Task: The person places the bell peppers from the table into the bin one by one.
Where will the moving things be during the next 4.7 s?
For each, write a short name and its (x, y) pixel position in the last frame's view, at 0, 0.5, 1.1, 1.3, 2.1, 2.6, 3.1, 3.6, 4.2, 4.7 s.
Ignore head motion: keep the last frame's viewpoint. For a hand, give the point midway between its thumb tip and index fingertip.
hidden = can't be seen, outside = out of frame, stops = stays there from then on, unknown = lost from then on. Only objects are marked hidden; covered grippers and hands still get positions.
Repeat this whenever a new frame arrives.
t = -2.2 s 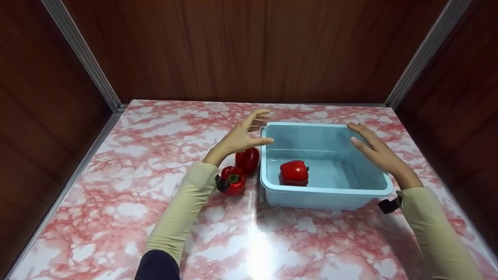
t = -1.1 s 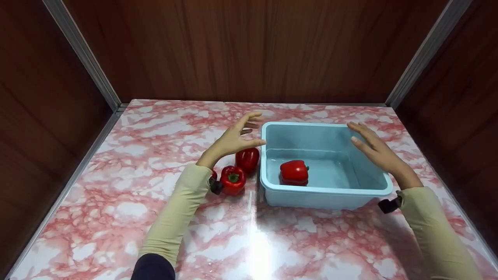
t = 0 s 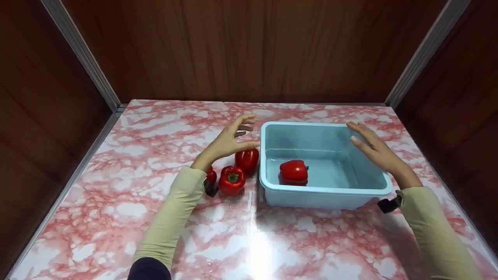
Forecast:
left hand: (261, 128) (257, 130) (254, 131) (254, 132) (252, 134) (250, 135) (248, 136) (246, 138) (243, 140) (240, 140)

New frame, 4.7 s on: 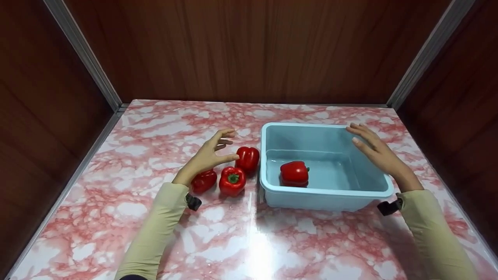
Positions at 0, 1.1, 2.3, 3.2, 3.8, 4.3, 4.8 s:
left hand: (240, 141) (234, 145) (228, 149) (224, 152) (220, 154) (218, 157) (217, 159)

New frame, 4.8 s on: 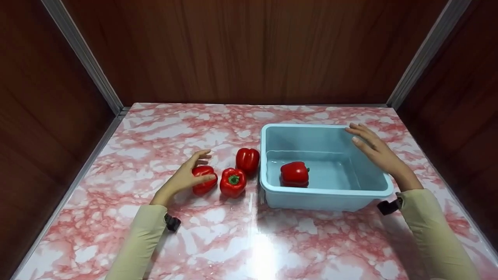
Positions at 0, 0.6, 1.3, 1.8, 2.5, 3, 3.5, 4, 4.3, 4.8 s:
red bell pepper: (204, 180) (204, 180) (204, 179) (204, 179) (203, 177) (204, 175) (204, 173) (205, 170) stops
left hand: (217, 161) (216, 165) (215, 172) (214, 174) (214, 173) (214, 171) (215, 169) (216, 166) stops

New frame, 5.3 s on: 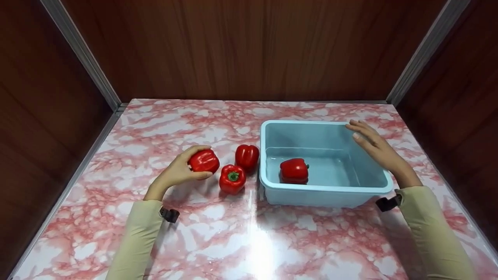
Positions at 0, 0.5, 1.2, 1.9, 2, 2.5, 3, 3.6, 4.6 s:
red bell pepper: (204, 162) (206, 160) (208, 158) (211, 157) (211, 157) (214, 155) (215, 154) (217, 152) (219, 151)
left hand: (215, 158) (217, 156) (218, 154) (221, 154) (221, 153) (224, 152) (225, 151) (228, 150) (229, 148)

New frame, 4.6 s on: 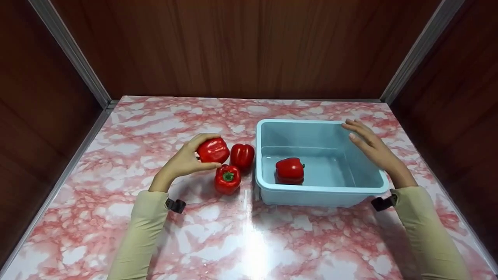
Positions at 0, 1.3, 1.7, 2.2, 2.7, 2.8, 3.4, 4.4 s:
red bell pepper: (213, 151) (216, 146) (216, 146) (215, 145) (216, 144) (216, 144) (219, 144) (223, 142)
left hand: (224, 148) (228, 144) (227, 144) (226, 142) (228, 142) (229, 141) (230, 141) (235, 140)

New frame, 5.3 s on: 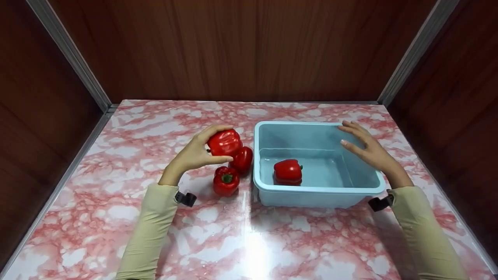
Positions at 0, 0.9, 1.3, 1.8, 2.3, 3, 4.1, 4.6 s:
red bell pepper: (225, 143) (227, 143) (229, 142) (231, 142) (233, 142) (235, 142) (238, 141) (239, 140)

